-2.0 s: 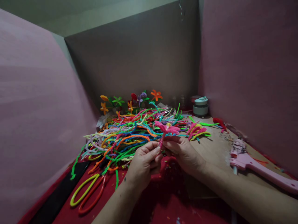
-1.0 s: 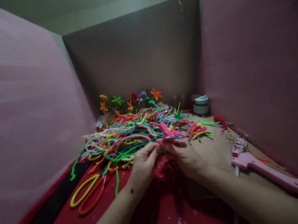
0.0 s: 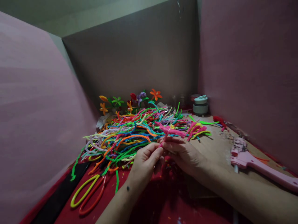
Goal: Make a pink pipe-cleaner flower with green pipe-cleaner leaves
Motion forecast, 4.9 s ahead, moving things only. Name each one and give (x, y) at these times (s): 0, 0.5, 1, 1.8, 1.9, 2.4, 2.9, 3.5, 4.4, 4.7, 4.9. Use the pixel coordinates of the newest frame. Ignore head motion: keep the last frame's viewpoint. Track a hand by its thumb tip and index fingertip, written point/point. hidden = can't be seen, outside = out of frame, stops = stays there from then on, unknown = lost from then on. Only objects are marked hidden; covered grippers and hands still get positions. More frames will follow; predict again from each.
pink pipe-cleaner flower: (167, 133) (167, 134) (165, 132) (166, 132) (166, 132) (169, 121) (165, 120) (167, 125) stops
left hand: (164, 148)/(165, 155) (160, 151)/(164, 148) (159, 148)/(162, 150) (161, 148)/(163, 151) (162, 148)/(163, 152) (169, 135)/(167, 142) (161, 133)/(162, 139) (163, 138)/(163, 143) (160, 144)/(161, 143) (161, 139)/(165, 142) (163, 142)/(164, 145)
right hand: (164, 146)/(164, 142) (164, 144)/(164, 142) (163, 145)/(162, 143) (163, 146)/(161, 145) (163, 145)/(161, 145) (166, 132)/(162, 131) (160, 129)/(161, 131) (163, 136)/(162, 135) (163, 140)/(159, 136) (162, 137)/(160, 135) (163, 137)/(163, 137)

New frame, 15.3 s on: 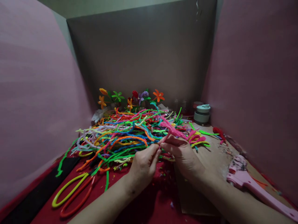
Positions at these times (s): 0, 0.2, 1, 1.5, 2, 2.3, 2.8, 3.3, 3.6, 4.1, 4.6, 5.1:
left hand: (162, 153)/(164, 157) (163, 149)/(163, 157) (158, 151)/(159, 161) (160, 152)/(163, 155) (161, 148)/(162, 158) (161, 150)/(164, 158) (161, 152)/(164, 151) (160, 147)/(159, 157) (160, 150)/(161, 157) (161, 156)/(164, 156) (161, 149)/(160, 159) (160, 152)/(161, 158)

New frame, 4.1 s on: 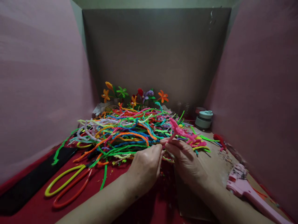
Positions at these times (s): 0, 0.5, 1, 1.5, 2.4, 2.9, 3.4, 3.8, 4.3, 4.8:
left hand: (163, 155)/(166, 156) (165, 148)/(164, 158) (164, 150)/(165, 157) (165, 156)/(164, 155) (163, 149)/(166, 156) (166, 149)/(167, 154) (162, 147)/(161, 157) (165, 146)/(164, 153) (166, 150)/(166, 157) (165, 147)/(163, 154)

